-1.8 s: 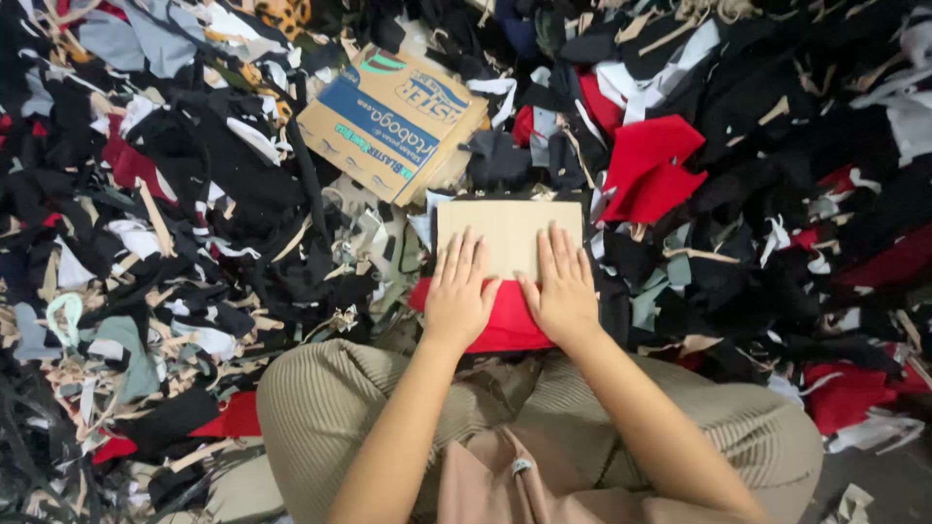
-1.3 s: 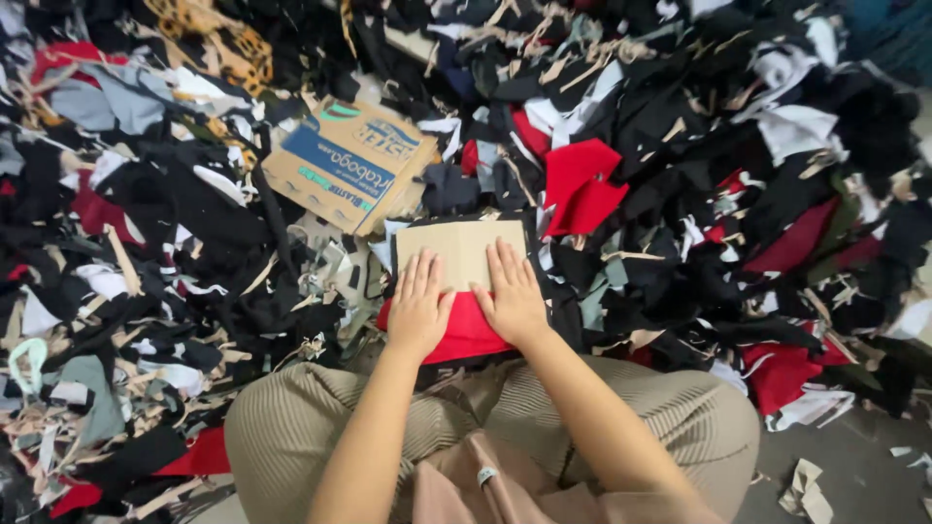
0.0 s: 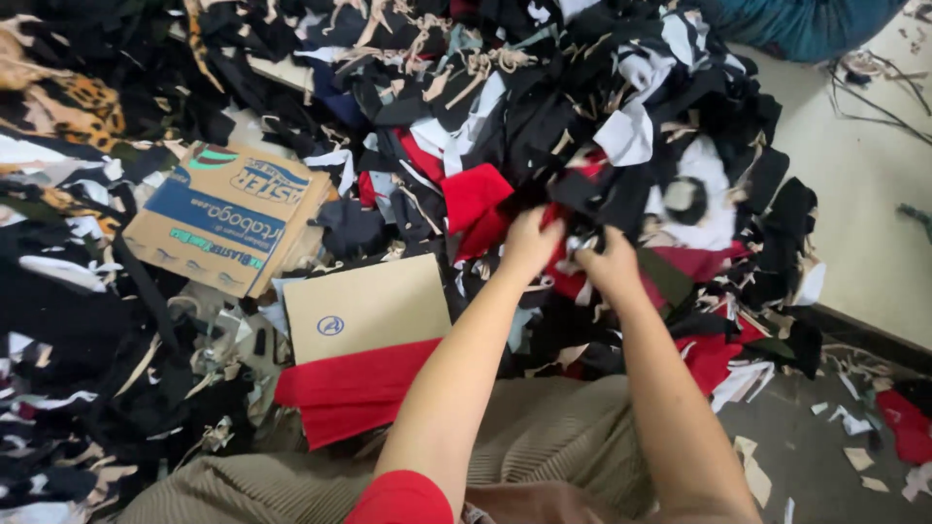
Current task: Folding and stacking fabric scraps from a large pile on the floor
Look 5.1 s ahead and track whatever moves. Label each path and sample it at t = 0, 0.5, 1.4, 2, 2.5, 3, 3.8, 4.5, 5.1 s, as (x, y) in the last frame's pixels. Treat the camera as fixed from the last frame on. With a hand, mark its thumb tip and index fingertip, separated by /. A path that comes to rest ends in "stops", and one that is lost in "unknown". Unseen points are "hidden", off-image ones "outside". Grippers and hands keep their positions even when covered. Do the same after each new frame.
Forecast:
long red fabric scrap: (562, 250) (542, 220) (481, 266) (333, 313) (367, 352) (369, 346) (363, 352) stops
pointed red fabric scrap: (478, 205) (478, 205) (478, 205) (478, 205) (478, 205) (478, 205) (478, 205) (477, 202) (496, 148)
bunch of dark fabric scraps: (585, 207) (537, 202) hidden hidden hidden hidden hidden hidden hidden
left hand: (563, 220)/(555, 214) (532, 234)/(527, 221) (489, 263)/(482, 229) (275, 348)/(278, 340) (288, 381)/(289, 382) (272, 378)/(277, 386) (364, 356)/(337, 319) (442, 284)/(436, 252) (451, 220)/(455, 211)
right hand: (580, 251)/(589, 233) (550, 220)/(541, 196) (529, 249)/(534, 228) (440, 289)/(433, 271) (465, 331)/(468, 314) (463, 335)/(469, 318) (379, 346)/(393, 300) (448, 266)/(438, 254) (526, 123)/(538, 113)

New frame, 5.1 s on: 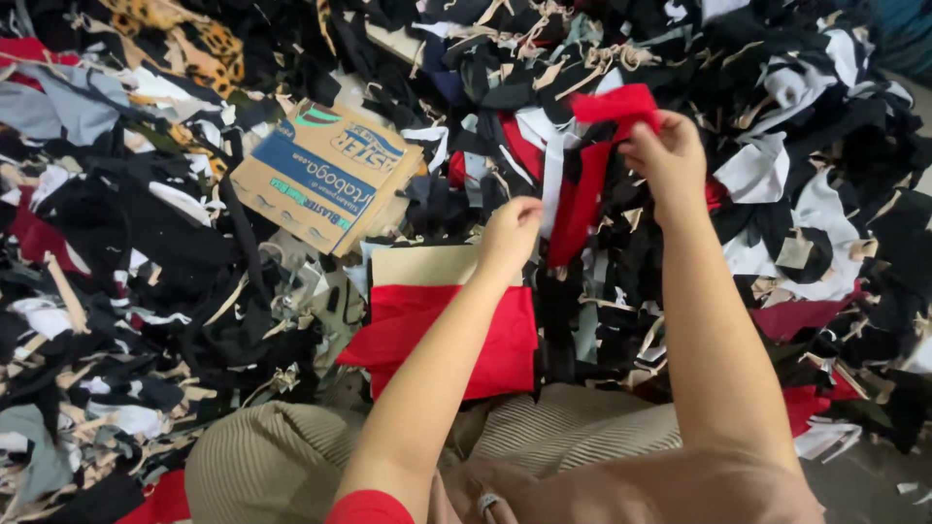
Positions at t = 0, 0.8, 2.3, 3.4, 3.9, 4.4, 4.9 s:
wide red fabric scrap: (714, 194) (656, 223) (442, 287) (410, 291) (391, 296) (419, 286) (425, 287)
pointed red fabric scrap: (597, 148) (563, 176) stops
left hand: (538, 215)/(542, 206) (628, 263)/(633, 252) (369, 271)/(353, 263) (362, 268)/(356, 256) (358, 263)/(370, 256) (376, 262)/(367, 257) (379, 271)/(368, 253)
right hand: (637, 127)/(651, 118) (672, 241)/(674, 231) (525, 260)/(527, 245) (425, 265)/(423, 254) (427, 276)/(426, 267) (515, 268)/(526, 257) (522, 264)/(530, 264)

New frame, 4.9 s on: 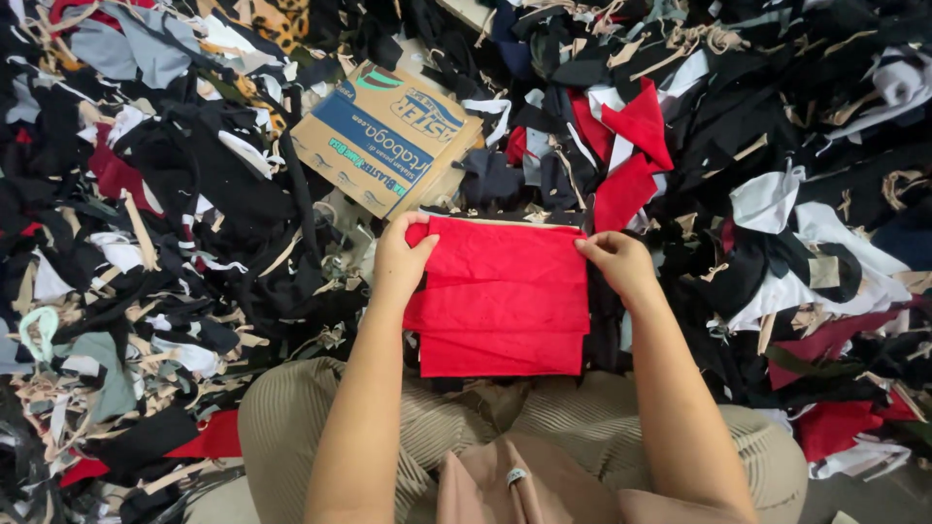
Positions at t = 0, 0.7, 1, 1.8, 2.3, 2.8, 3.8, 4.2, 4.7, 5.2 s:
pointed red fabric scrap: (633, 156) (633, 156) (633, 156) (633, 156) (633, 156) (649, 145) (553, 276) (561, 274) (605, 282) (561, 279)
left hand: (437, 236)/(427, 218) (500, 273)/(485, 230) (494, 272)/(483, 229) (481, 265)/(466, 228) (485, 254)/(462, 219) (514, 216)/(517, 199) (513, 257)/(522, 245) (541, 231)/(539, 208) (554, 252)/(564, 224) (562, 293)/(522, 299)
right hand: (577, 245)/(584, 246) (516, 279)/(531, 239) (514, 281)/(531, 241) (514, 269)/(532, 234) (578, 221)/(591, 203) (668, 141)/(682, 146) (585, 275)/(595, 163) (593, 256)/(590, 174) (632, 244)/(623, 171) (580, 252)/(595, 181)

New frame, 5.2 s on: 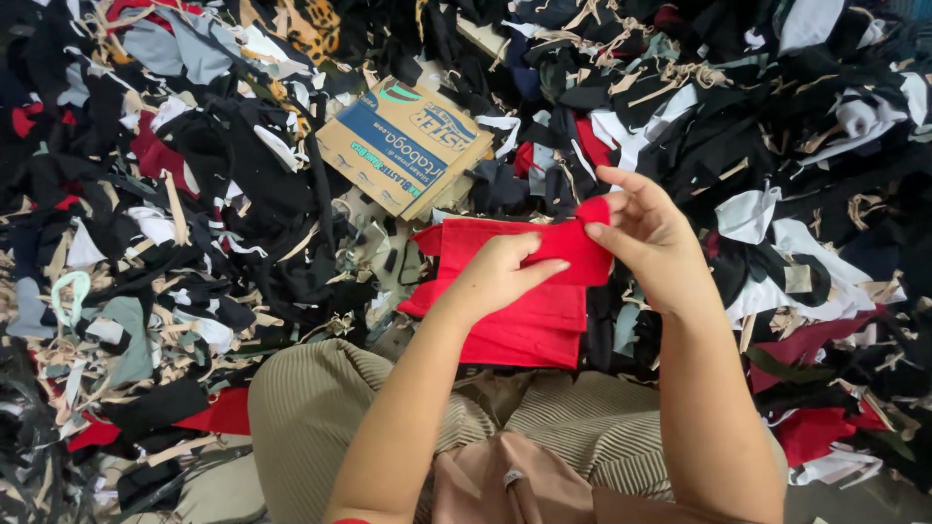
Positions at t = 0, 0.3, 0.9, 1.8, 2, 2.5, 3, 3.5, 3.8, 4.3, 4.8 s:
pointed red fabric scrap: (571, 250) (539, 280) (476, 267) (463, 269) (471, 262) stops
white fabric strip: (629, 151) (629, 151) (629, 151) (629, 151) (629, 151) (629, 151) (619, 176) (642, 189) (644, 243) (578, 259) (587, 277)
left hand: (569, 271)/(532, 277) (555, 279)/(521, 281) (445, 264)/(453, 250) (416, 244)/(432, 227) (478, 264)/(482, 233) (474, 276)/(472, 246) (535, 254)/(539, 226) (578, 238)/(586, 227) (608, 236)/(621, 242) (564, 191)/(592, 204) (600, 259)/(611, 190)
right hand: (586, 234)/(601, 173) (577, 222)/(558, 219) (503, 304)/(503, 287) (509, 311)/(487, 298) (488, 271)/(492, 236) (480, 280)/(485, 245) (591, 228)/(610, 214) (648, 195)/(650, 198) (643, 209)/(637, 223) (571, 296)/(570, 295) (589, 248)/(579, 240)

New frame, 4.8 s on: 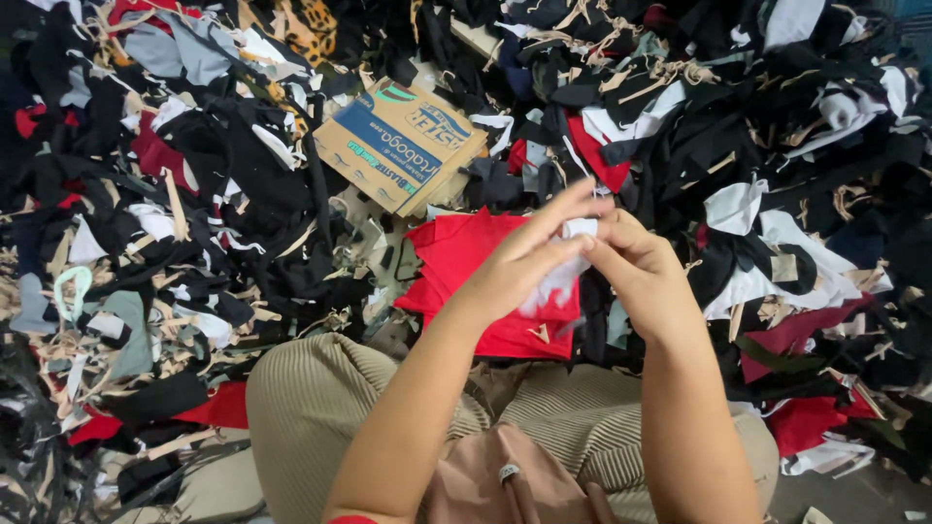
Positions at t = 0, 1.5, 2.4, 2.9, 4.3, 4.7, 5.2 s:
white fabric strip: (565, 262) (547, 276) (552, 287) stops
black fabric strip: hidden hidden hidden hidden (647, 187) (632, 197) (572, 247)
left hand: (584, 250)/(594, 183) (544, 341)/(514, 351) (556, 252)/(562, 224) (556, 259)/(559, 223) (647, 229)/(643, 220) (621, 246)/(613, 241) (573, 274)/(549, 201)
right hand: (575, 241)/(565, 234) (567, 296)/(570, 294) (493, 316)/(532, 276) (491, 325)/(532, 281) (658, 190)/(643, 195) (633, 165)/(637, 141) (560, 233)/(577, 188)

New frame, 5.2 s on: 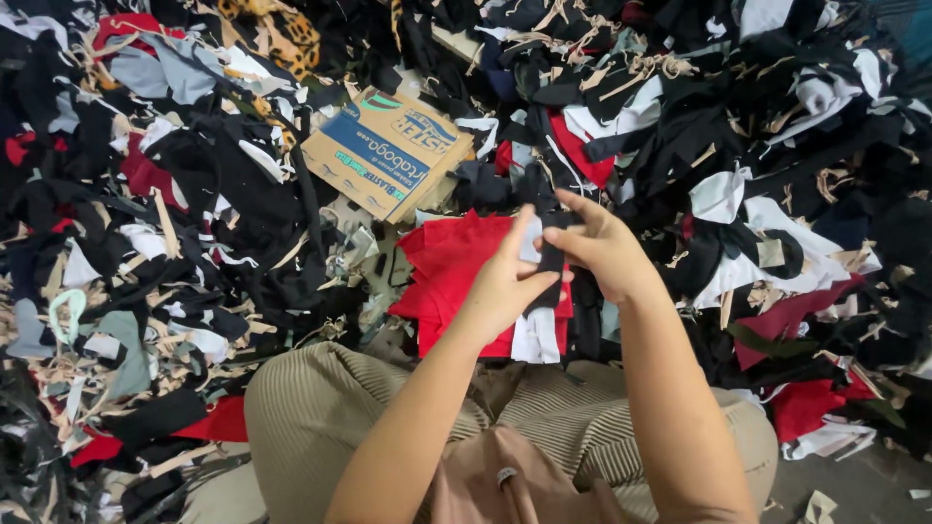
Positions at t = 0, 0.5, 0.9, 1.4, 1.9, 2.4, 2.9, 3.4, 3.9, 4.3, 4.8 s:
black fabric strip: (549, 255) (527, 270) (511, 262) (502, 281) (510, 279) stops
left hand: (556, 279)/(529, 208) (527, 353)/(498, 310) (515, 346)/(493, 314) (514, 221)/(492, 208) (499, 258)/(489, 232) (508, 346)/(507, 345) (529, 357)/(522, 351) (497, 276)/(500, 240) (538, 267)/(526, 225) (546, 276)/(530, 237) (547, 269)/(528, 233)
right hand: (542, 239)/(557, 193) (531, 182)/(561, 155) (531, 202)/(527, 181) (547, 254)/(513, 234) (518, 231)/(525, 224) (527, 230)/(529, 223) (522, 230)/(526, 218) (500, 270)/(506, 239) (584, 224)/(583, 208) (605, 231)/(618, 246) (609, 202)/(614, 203)

